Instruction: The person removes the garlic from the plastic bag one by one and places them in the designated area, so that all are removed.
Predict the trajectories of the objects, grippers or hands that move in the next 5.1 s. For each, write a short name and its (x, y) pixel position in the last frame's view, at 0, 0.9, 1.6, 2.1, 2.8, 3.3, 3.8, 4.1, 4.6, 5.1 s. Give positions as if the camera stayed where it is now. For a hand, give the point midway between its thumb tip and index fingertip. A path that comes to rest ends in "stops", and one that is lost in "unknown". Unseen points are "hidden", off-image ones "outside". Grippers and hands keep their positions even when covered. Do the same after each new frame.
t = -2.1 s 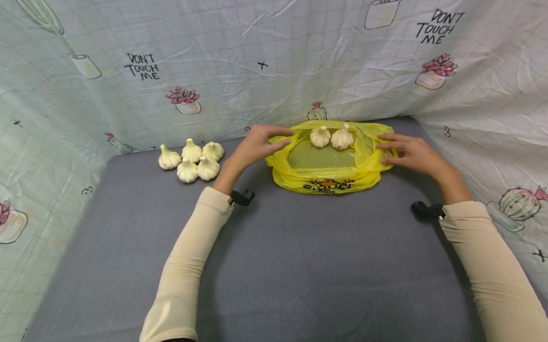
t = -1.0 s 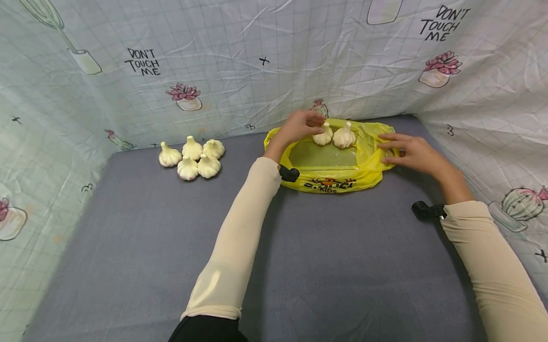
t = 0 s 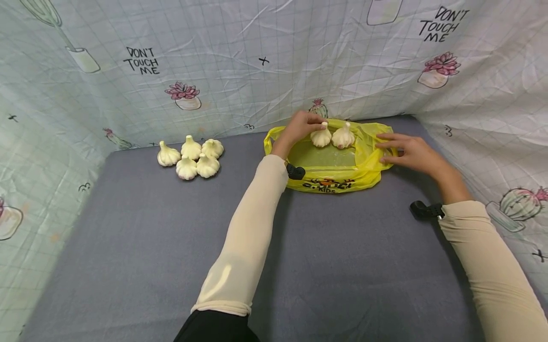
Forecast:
white garlic bulb: (321, 137) (307, 135) (287, 142) (276, 146) (262, 150) (250, 154) (240, 158) (232, 159) (215, 161) (200, 161)
left hand: (326, 124) (312, 123) (291, 129) (280, 133) (265, 139) (252, 143) (242, 148) (234, 147) (215, 148) (198, 149)

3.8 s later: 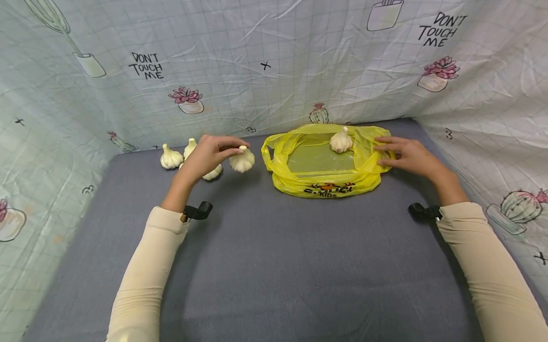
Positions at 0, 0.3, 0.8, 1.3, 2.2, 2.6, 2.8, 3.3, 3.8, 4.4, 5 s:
white garlic bulb: (242, 161) (234, 162) (218, 163) (202, 163) (180, 165) (173, 167) (167, 166) (158, 165) (158, 168) (159, 170) (165, 172)
left hand: (244, 150) (236, 150) (217, 151) (201, 152) (179, 152) (171, 153) (166, 153) (156, 152) (157, 155) (157, 158) (162, 160)

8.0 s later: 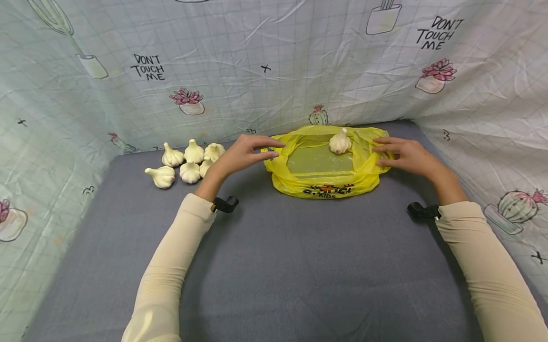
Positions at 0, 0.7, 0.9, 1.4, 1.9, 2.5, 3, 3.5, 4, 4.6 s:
white garlic bulb: (340, 143) (340, 143) (340, 143) (340, 143) (340, 143) (338, 143) (326, 135) (301, 141) (279, 147) (262, 152)
left hand: (278, 151) (310, 141) (318, 140) (332, 130) (344, 127) (342, 129) (329, 121) (304, 128) (280, 135) (261, 140)

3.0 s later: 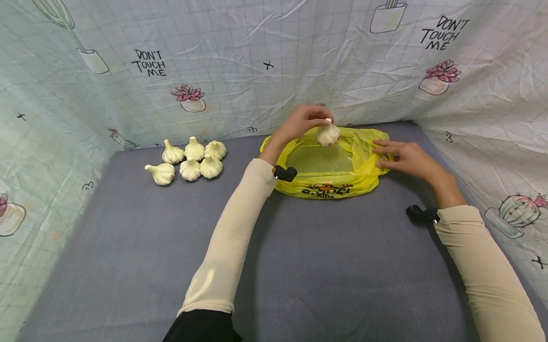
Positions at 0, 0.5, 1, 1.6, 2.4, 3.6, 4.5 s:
white garlic bulb: (328, 134) (303, 139) (280, 146) (263, 150) (230, 159) (156, 182) (154, 191)
left hand: (331, 121) (306, 127) (282, 134) (263, 139) (227, 149) (149, 170) (146, 181)

